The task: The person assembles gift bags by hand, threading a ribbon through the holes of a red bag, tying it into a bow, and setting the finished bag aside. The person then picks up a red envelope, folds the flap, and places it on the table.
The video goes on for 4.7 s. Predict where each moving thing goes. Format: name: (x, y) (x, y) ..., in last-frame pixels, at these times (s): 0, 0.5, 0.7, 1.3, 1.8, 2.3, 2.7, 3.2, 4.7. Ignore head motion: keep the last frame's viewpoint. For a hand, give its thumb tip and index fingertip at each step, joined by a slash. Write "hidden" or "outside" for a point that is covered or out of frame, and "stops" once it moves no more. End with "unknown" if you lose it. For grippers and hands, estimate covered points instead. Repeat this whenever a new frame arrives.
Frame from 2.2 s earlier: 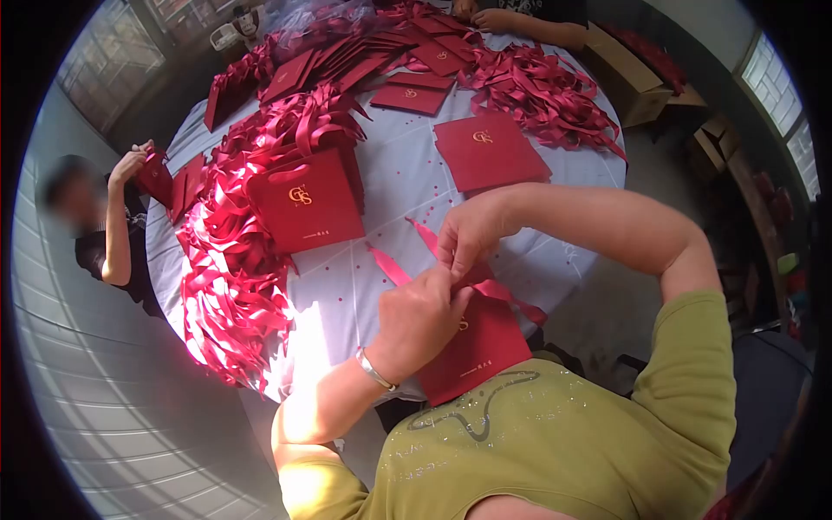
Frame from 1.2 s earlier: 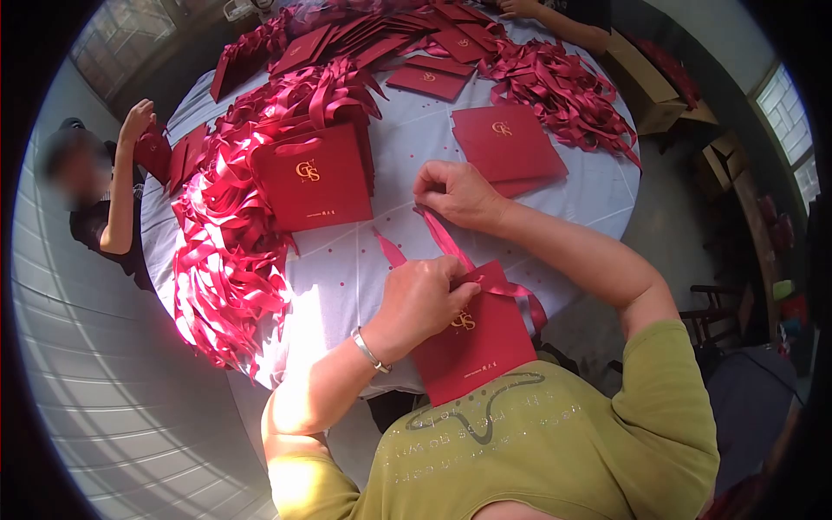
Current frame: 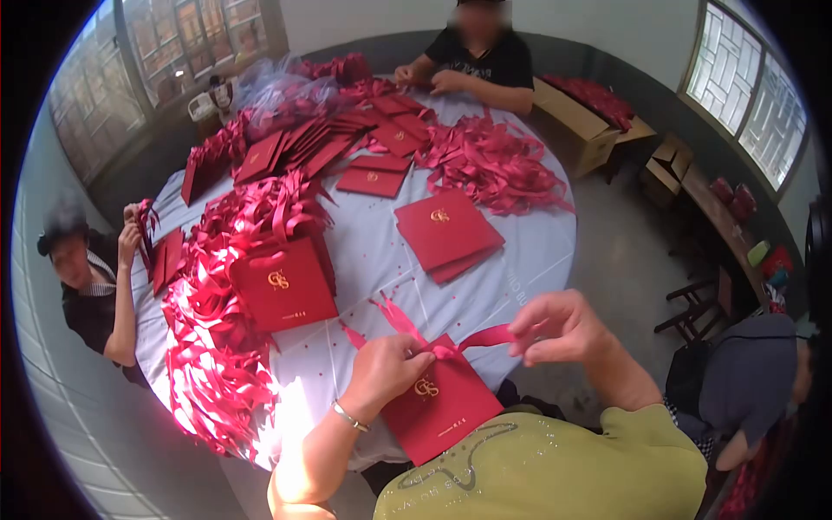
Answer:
pink-red satin ribbon: (471, 341) (421, 345) (419, 353) (421, 353) (412, 346) (407, 340) (403, 340) (404, 339) (453, 369)
left hand: (433, 355)/(419, 355) (427, 358)/(413, 355) (421, 361)/(416, 355) (383, 378)/(391, 372) (382, 368)/(393, 360) (374, 368)/(389, 369) (376, 366)/(384, 368) (372, 367)/(385, 367) (400, 388)/(408, 372)
right hand: (523, 352)/(515, 332) (440, 366)/(420, 364) (427, 381)/(417, 370) (429, 376)/(424, 368) (426, 371)/(421, 363) (406, 365)/(401, 359) (402, 367)/(397, 363) (402, 370)/(395, 368) (398, 373)/(383, 371)

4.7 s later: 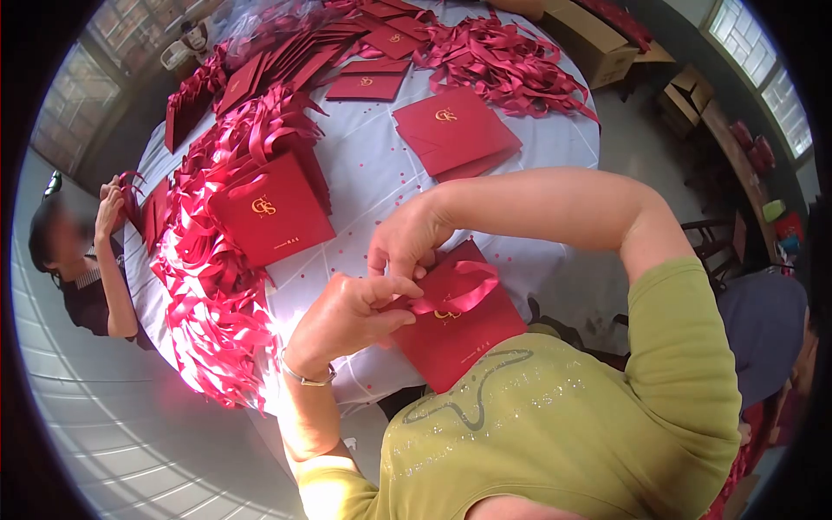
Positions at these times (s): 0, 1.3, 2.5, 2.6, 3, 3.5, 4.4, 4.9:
red gift bag with gold logo: (454, 318) (456, 317) (445, 316) (446, 315) (458, 315) (458, 319) (266, 230) (267, 225)
pink-red satin ribbon: (468, 294) (429, 280) (415, 277) (417, 277) (425, 279) (427, 283) (244, 201) (244, 203)
left hand: (408, 319)/(416, 299) (401, 307)/(408, 295) (328, 269)/(321, 266) (340, 291)/(329, 291) (379, 282)/(376, 291) (382, 260)/(378, 270) (197, 242)/(186, 245) (231, 237)/(188, 234)
right hand: (405, 300)/(389, 298) (375, 205)/(366, 197) (450, 270)/(446, 249) (453, 267)/(447, 245) (458, 256)/(449, 244) (459, 262)/(447, 248) (276, 188)/(272, 173) (363, 198)/(352, 164)

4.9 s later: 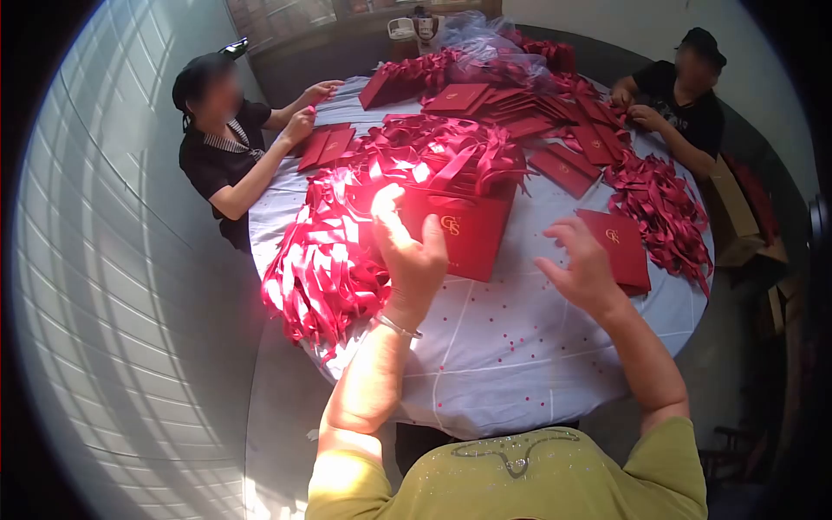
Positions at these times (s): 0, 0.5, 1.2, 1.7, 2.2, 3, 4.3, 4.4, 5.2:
red gift bag with gold logo: (615, 247) (613, 255) (540, 346) (531, 349) (527, 353) (529, 357) (528, 376) (529, 375) (525, 382)
pink-red satin ribbon: hidden hidden hidden hidden hidden (735, 194) (630, 339) (630, 339) (611, 352)
left hand: (432, 220)/(399, 190) (506, 272)/(512, 249) (529, 299)/(529, 284) (528, 309)/(523, 294) (532, 311)/(525, 300) (524, 320)/(532, 300) (535, 329)/(532, 332) stops
right hand: (540, 264)/(549, 234) (583, 295)/(595, 246) (501, 408)/(497, 352) (655, 229)/(654, 225) (657, 221)/(664, 217) (770, 106)/(764, 97) (562, 338)/(565, 334) (562, 337)/(564, 334) (541, 349)/(547, 341)

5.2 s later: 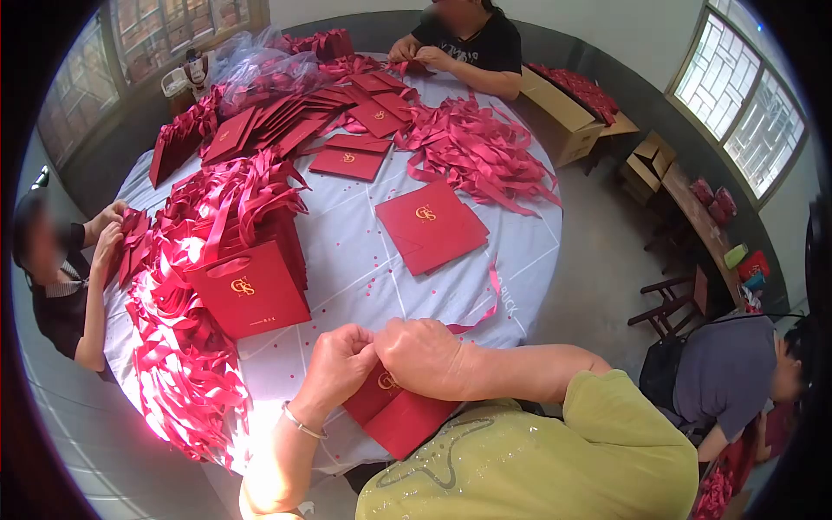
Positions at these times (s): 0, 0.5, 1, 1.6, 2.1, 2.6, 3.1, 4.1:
pink-red satin ribbon: (468, 325) (466, 326) (430, 335) (439, 354) (420, 348) (424, 346) (435, 341) (391, 341)
left hand: (375, 344)/(373, 346) (376, 344)/(370, 345) (400, 354)/(387, 351) (406, 365)/(389, 353) (404, 363)/(392, 360) (404, 361)/(397, 347) (402, 361)/(394, 350) (356, 378)/(362, 357)
right hand: (391, 361)/(393, 350) (387, 359)/(391, 348) (398, 327)/(395, 327) (401, 358)/(388, 356) (381, 282)/(377, 271) (462, 340)/(463, 325) (535, 332)/(527, 309) (409, 346)/(390, 337)

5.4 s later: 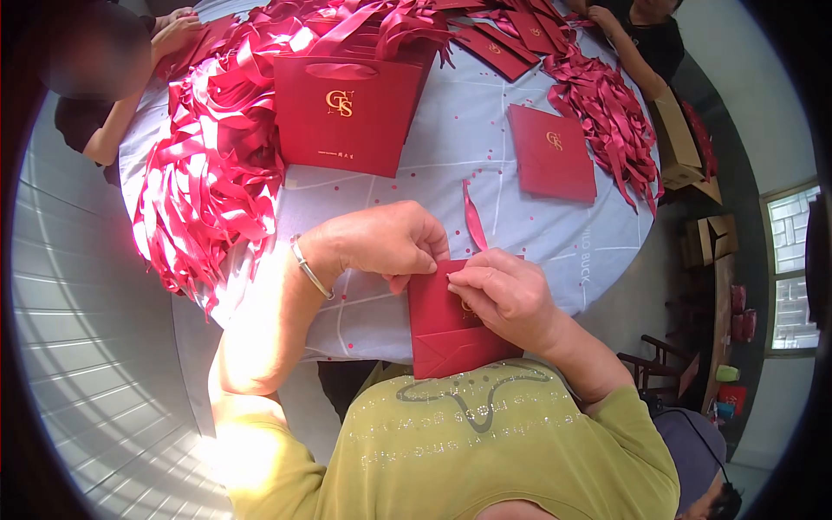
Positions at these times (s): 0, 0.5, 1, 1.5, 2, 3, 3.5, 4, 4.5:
red gift bag with gold logo: (464, 316) (468, 317) (477, 321) (485, 324) (491, 330) (485, 327) stops
pink-red satin ribbon: (480, 243) (476, 233) (507, 293) (517, 317) (495, 293) (495, 290) (491, 286) (498, 271) (500, 268)
left hand: (431, 269)/(435, 274) (433, 269)/(435, 272) (455, 290)/(444, 267) (462, 303)/(481, 290) (462, 313)/(464, 301) (461, 296)/(459, 286) (461, 291)/(461, 283) (454, 283)/(457, 278) (461, 287)/(464, 278)
right hand: (457, 288)/(463, 280) (450, 279)/(455, 270) (471, 250)/(469, 245) (465, 289)/(447, 275) (459, 183)/(465, 170) (516, 270)/(523, 275) (510, 253)/(514, 262) (475, 304)/(489, 294) (486, 297)/(501, 293)

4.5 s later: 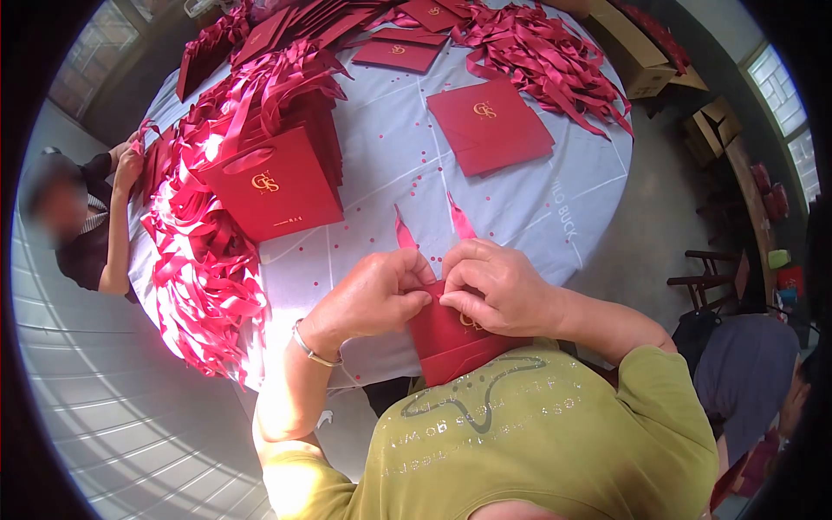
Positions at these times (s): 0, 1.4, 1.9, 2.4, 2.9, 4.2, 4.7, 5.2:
red gift bag with gold logo: (468, 322) (477, 325) (477, 325) (476, 324) (472, 323) (430, 305) (432, 282) (424, 289)
pink-red satin ribbon: (455, 265) (472, 281) (470, 279) (471, 282) (463, 280) (375, 189) (387, 184) (370, 196)
left hand: (426, 296)/(427, 286) (433, 278)/(431, 248) (434, 259)/(430, 232) (428, 267)/(414, 272) (434, 299)/(420, 285) (354, 221)/(349, 218) (376, 226)/(368, 221) (370, 224)/(360, 221)
right hand: (449, 299)/(462, 290) (468, 233)/(486, 230) (447, 205)/(463, 203) (429, 214)/(414, 200) (531, 269)/(554, 272) (447, 232)/(402, 207) (525, 81)/(525, 77) (475, 64)/(480, 63)

